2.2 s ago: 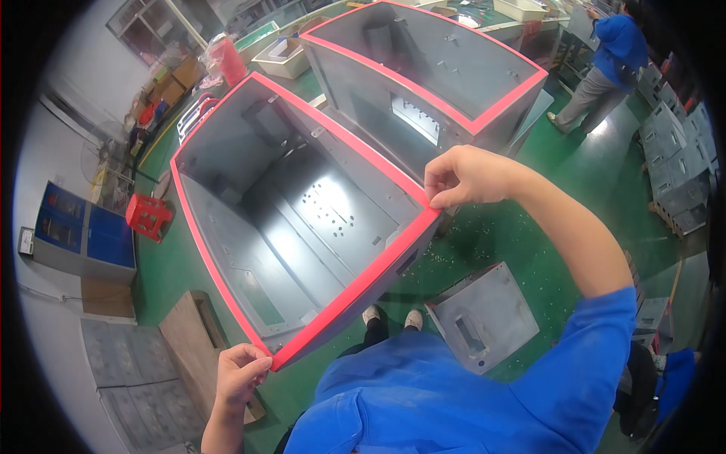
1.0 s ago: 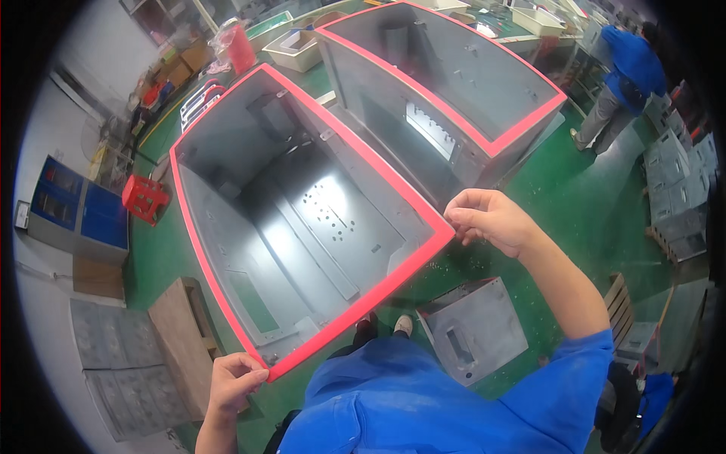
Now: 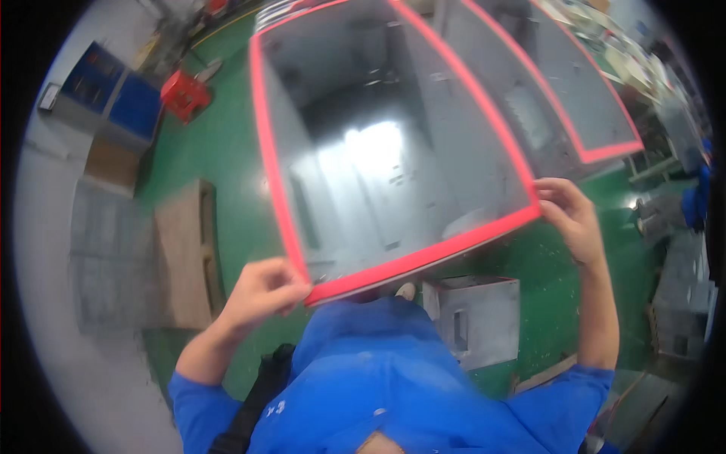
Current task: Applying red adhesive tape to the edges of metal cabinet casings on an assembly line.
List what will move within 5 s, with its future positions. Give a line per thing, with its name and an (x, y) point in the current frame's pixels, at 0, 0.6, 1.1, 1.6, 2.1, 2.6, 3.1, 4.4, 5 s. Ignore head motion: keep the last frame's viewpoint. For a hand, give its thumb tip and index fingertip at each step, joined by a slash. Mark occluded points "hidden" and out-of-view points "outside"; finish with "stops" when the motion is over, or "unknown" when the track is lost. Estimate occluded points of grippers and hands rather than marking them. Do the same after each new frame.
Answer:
short red tape strip: (431, 254) (427, 259) (430, 258) (429, 258) (443, 255) (448, 257) (457, 268) (440, 261) (438, 262)
left hand: (306, 290)/(299, 293) (318, 292)/(312, 293) (318, 293)/(312, 295) (320, 295)/(312, 296) (301, 289)/(292, 283) (316, 305)/(326, 284) (317, 296)/(331, 298) (303, 293)/(319, 289) (319, 280)/(343, 278)
right hand: (543, 205)/(537, 186) (546, 202)/(541, 182) (547, 202)/(542, 181) (547, 202)/(541, 182) (547, 202)/(541, 182) (545, 201)/(538, 190) (558, 214)/(546, 205) (539, 224)/(533, 210) (547, 222)/(545, 216)

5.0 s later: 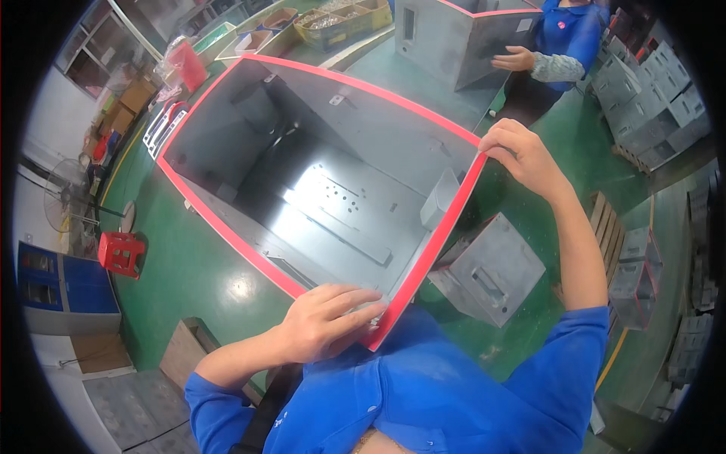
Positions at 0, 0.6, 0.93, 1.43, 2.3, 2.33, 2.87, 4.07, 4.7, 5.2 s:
short red tape strip: (438, 242) (435, 247) (437, 246) (431, 250) (435, 249) (435, 248) (428, 250) (486, 247) (516, 255) (470, 251)
long red tape strip: (366, 87) (366, 87) (366, 87) (366, 87) (362, 84) (359, 84) (358, 87) (332, 69) stops
green-handled scissors: hidden hidden hidden hidden hidden hidden hidden (174, 178) (211, 169) (141, 119)
left hand: (361, 325)/(381, 306) (380, 348)/(396, 334) (363, 352)/(379, 340) (435, 156)/(433, 157) (472, 138)/(472, 150) (472, 139)/(472, 150) (466, 135)/(472, 138) (165, 172)/(165, 169) (212, 172)/(211, 173) (145, 130)/(147, 120)
right hand: (494, 150)/(490, 148) (503, 184)/(502, 184) (497, 160)/(497, 146) (493, 158)/(491, 144) (495, 152)/(488, 140) (495, 153)/(488, 141) (485, 155)/(487, 143) (469, 136)/(469, 123) (515, 139)/(519, 132) (462, 111)/(463, 108)

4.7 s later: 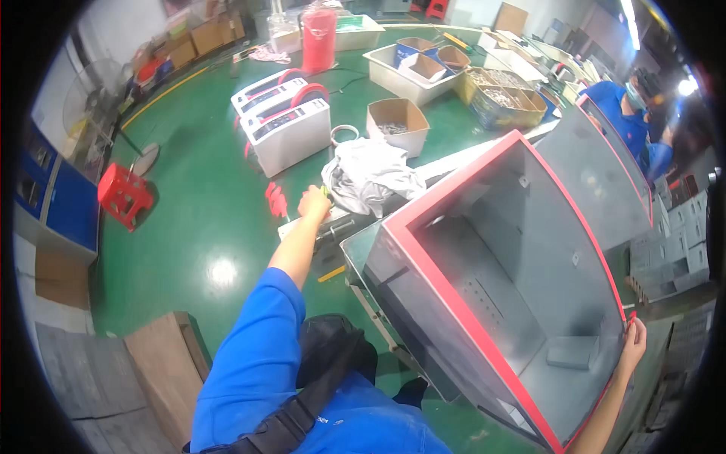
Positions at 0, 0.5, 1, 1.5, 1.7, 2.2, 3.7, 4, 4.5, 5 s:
short red tape strip: (601, 395) (593, 394) (585, 394) stops
long red tape strip: (585, 224) (585, 224) (576, 236) (576, 241) (567, 240) stops
green-handled scissors: (326, 192) (327, 87) (632, 312) (639, 327) (639, 329) (631, 338) (625, 343) stops
left hand: (328, 198)/(323, 198) (326, 110)/(328, 93) (626, 327)/(636, 305) (635, 317)/(644, 309) (630, 314)/(627, 310) (632, 315)/(628, 315) (639, 316)/(633, 318) stops
right hand: (634, 330)/(634, 323) (633, 315)/(631, 309) (632, 325)/(628, 311) (638, 331)/(636, 318) (639, 334)/(637, 321) (631, 345)/(633, 332) (627, 351)/(622, 345) stops

